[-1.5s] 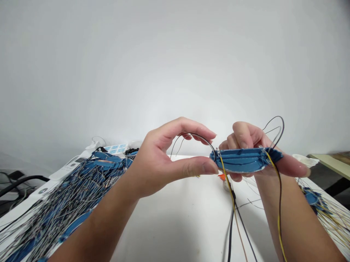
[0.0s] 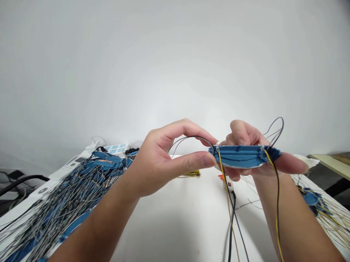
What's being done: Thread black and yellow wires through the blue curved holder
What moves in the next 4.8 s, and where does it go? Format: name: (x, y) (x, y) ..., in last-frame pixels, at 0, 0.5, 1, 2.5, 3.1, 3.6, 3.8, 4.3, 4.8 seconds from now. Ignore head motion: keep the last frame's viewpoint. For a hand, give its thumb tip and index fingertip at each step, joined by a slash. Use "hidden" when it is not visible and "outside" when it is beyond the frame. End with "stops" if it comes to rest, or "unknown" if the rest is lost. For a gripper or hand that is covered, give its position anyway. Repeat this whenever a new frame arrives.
left hand: (219, 166)/(215, 146) (220, 167)/(217, 148) (217, 163)/(216, 145) (217, 164)/(217, 147) (222, 167)/(221, 139) (221, 166)/(223, 148) (221, 166)/(224, 150) (221, 165)/(220, 137) (223, 165)/(221, 141)
right hand: (302, 169)/(245, 149) (304, 168)/(246, 150) (302, 169)/(243, 147) (308, 175)/(234, 139) (307, 182)/(236, 137) (292, 171)/(238, 142) (314, 186)/(241, 141) (292, 168)/(239, 141) (297, 173)/(240, 140)

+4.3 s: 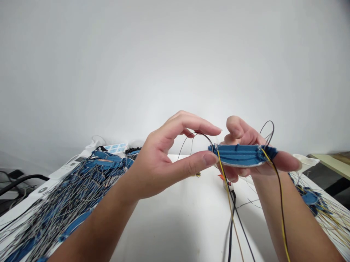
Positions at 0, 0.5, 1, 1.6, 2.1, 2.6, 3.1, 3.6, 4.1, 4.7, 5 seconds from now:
blue curved holder with black and yellow wires: (241, 155) (241, 154) (240, 154) (239, 152) (235, 149) (230, 148) (223, 146) (221, 148) (223, 150) (227, 150) (227, 151)
left hand: (221, 165)/(220, 136) (222, 164)/(221, 140) (220, 161)/(224, 147) (217, 158)/(222, 137) (210, 150)/(225, 143) (204, 145)/(224, 142) (207, 147)/(232, 140) (206, 150)/(229, 142) (206, 151)/(225, 142) (211, 151)/(227, 142) (212, 149)/(231, 144)
right hand: (291, 167)/(238, 140) (296, 172)/(239, 140) (300, 176)/(240, 140) (289, 159)/(239, 139) (283, 155)/(237, 138) (267, 152)/(230, 136) (254, 140)/(224, 136) (252, 139)/(223, 135) (253, 148)/(225, 136) (261, 153)/(230, 139) (260, 151)/(228, 139)

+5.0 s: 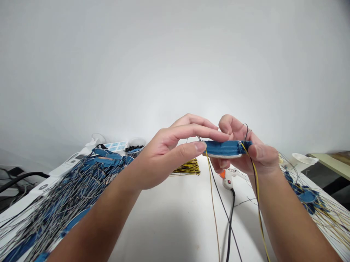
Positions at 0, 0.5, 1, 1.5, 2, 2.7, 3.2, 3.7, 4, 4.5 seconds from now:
blue curved holder with black and yellow wires: (225, 148) (225, 149) (226, 148) (224, 149) (209, 144) (196, 171) (199, 183) (196, 180) (194, 177) (199, 182)
left hand: (210, 146)/(230, 142) (207, 148)/(230, 141) (208, 149)/(227, 140) (213, 150)/(231, 138) (201, 141)/(193, 129) (181, 168)/(178, 182) (191, 181)/(192, 176) (190, 177)/(188, 175) (188, 174)/(186, 171) (192, 183)/(192, 175)
right hand: (258, 148)/(227, 137) (255, 150)/(230, 136) (255, 150)/(234, 138) (254, 152)/(230, 138) (222, 142)/(212, 139) (203, 176)/(201, 172) (201, 179)/(198, 180) (207, 168)/(199, 178) (204, 175)/(199, 172) (204, 176)/(201, 175)

